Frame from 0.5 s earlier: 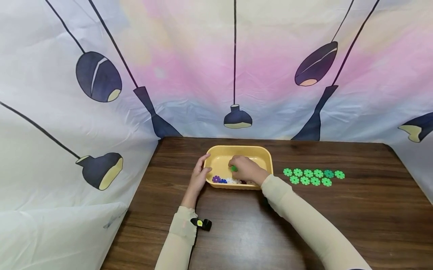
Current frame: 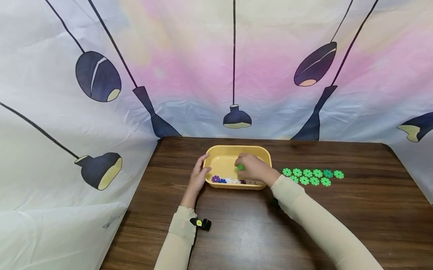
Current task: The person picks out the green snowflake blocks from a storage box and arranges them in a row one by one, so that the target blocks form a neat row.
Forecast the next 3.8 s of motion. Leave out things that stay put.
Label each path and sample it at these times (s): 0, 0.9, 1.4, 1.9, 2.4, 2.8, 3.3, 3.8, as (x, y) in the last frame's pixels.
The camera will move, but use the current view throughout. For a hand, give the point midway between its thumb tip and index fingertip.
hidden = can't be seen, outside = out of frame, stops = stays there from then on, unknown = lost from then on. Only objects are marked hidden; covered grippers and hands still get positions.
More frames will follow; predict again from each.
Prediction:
green snowflake block: (241, 167) (264, 162) (276, 162) (292, 165) (315, 170) (328, 172) (336, 176) (338, 180)
right hand: (231, 170) (254, 164) (265, 164) (282, 166) (304, 171) (318, 173) (327, 178) (330, 182)

